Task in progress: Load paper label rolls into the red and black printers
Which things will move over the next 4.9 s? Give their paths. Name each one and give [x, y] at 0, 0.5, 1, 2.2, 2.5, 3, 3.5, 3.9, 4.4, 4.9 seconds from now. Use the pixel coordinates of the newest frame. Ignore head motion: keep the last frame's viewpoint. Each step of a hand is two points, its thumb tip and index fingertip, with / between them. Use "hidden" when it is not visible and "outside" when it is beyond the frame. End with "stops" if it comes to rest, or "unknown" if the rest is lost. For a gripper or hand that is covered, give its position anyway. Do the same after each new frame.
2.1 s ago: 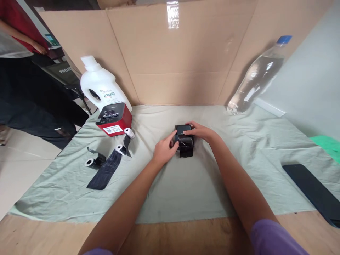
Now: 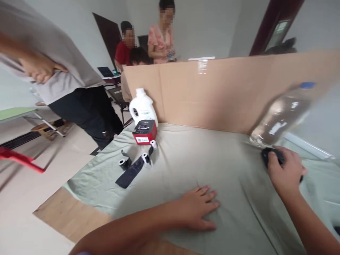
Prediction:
red label printer with black lid: [145, 132] [145, 132] [143, 126] [201, 161] stops
left hand: [220, 231]/[223, 203] [134, 129]/[134, 129] [133, 124]/[137, 122] [194, 170]/[190, 154] [194, 170]/[191, 155] [194, 173]/[190, 157] [193, 173]/[190, 162] stops
right hand: [270, 152]/[268, 145] [152, 135]/[155, 132] [142, 136]/[147, 125] [200, 178]/[214, 158] [200, 178]/[214, 159] [201, 179]/[218, 158] [202, 180]/[216, 160] [203, 180]/[215, 161] [205, 180]/[218, 160] [209, 180]/[216, 164]

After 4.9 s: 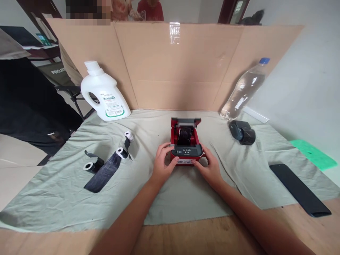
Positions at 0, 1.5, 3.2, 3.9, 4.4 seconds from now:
black label roll with white core: [128, 137] [128, 137] [123, 137] [125, 134] [189, 124]
small black label roll with white core: [185, 134] hidden [113, 138] stops

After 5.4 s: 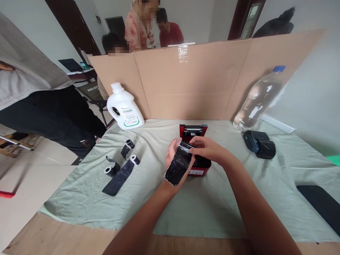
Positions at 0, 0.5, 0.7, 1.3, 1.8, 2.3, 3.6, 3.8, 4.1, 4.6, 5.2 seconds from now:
black label roll with white core: [184, 150] [193, 147] [192, 147] [192, 151] hidden hidden hidden hidden hidden hidden hidden
small black label roll with white core: [129, 146] [129, 146] [129, 146] [129, 146] [129, 146] [129, 146] [129, 146] [129, 146] [129, 146] [126, 149] [126, 153]
right hand: [190, 151]/[191, 148] [198, 148]/[193, 145] [199, 148]/[193, 144] [200, 133]/[202, 134] [205, 145]/[203, 135] [206, 148]/[202, 138] [204, 150]/[201, 139] [204, 150]/[201, 139] [207, 149]/[203, 140] [206, 149]/[202, 140] [199, 173]/[206, 149]

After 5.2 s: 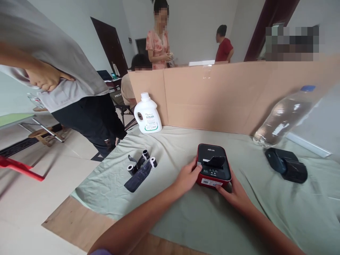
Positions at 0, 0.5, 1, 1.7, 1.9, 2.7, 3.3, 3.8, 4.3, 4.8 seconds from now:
small black label printer: [285, 164] [285, 164] [285, 164] [285, 164] [286, 164] [215, 161] [208, 162] stops
red label printer with black lid: [213, 166] [160, 135] [151, 137] stops
left hand: [200, 164]/[203, 158] [148, 133]/[152, 132] [143, 135]/[146, 137] [211, 192]/[216, 184] [222, 210]/[228, 195] [223, 214]/[225, 195] [222, 213]/[225, 198] [196, 162]/[200, 153] [194, 165]/[199, 155] [193, 164]/[201, 155]
right hand: [217, 184]/[225, 161] [161, 145]/[168, 127] [151, 146]/[159, 131] [285, 183]/[295, 180] [285, 173]/[309, 171] [208, 159]/[218, 146] [210, 150]/[218, 145] [218, 157]/[214, 152] stops

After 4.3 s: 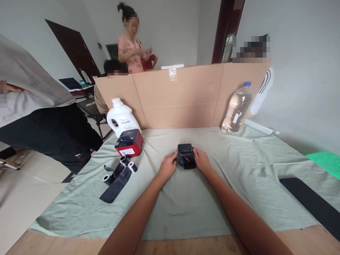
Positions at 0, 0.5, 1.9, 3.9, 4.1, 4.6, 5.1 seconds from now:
black label roll with long tail: [132, 167] [132, 167] [132, 167] [124, 168] [125, 168] [137, 154] [185, 143]
left hand: [174, 162]/[178, 151] [173, 161]/[179, 152] [181, 157]/[179, 151] unknown
right hand: [194, 149]/[190, 148] [194, 149]/[190, 148] [192, 142]/[191, 143] [123, 164]/[127, 161] [126, 169]/[128, 165] [134, 159]/[134, 156] [185, 148]/[183, 145]

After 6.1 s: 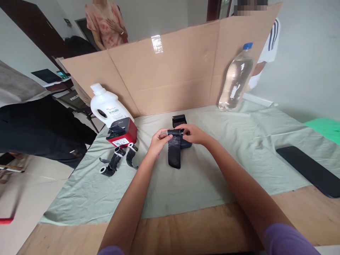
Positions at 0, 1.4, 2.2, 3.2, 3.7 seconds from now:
small black label printer: [183, 137] [181, 136] [182, 138] [183, 139] [240, 118]
black label roll with long tail: [175, 132] [182, 138] hidden hidden hidden
left hand: [174, 136]/[171, 131] [183, 143]/[174, 134] [183, 144]/[176, 136] [177, 137]/[177, 136] [236, 116]/[231, 114]
right hand: [183, 136]/[173, 131] [183, 127]/[182, 122] [185, 131]/[182, 129] [190, 130]/[187, 131] [251, 103]/[244, 113]

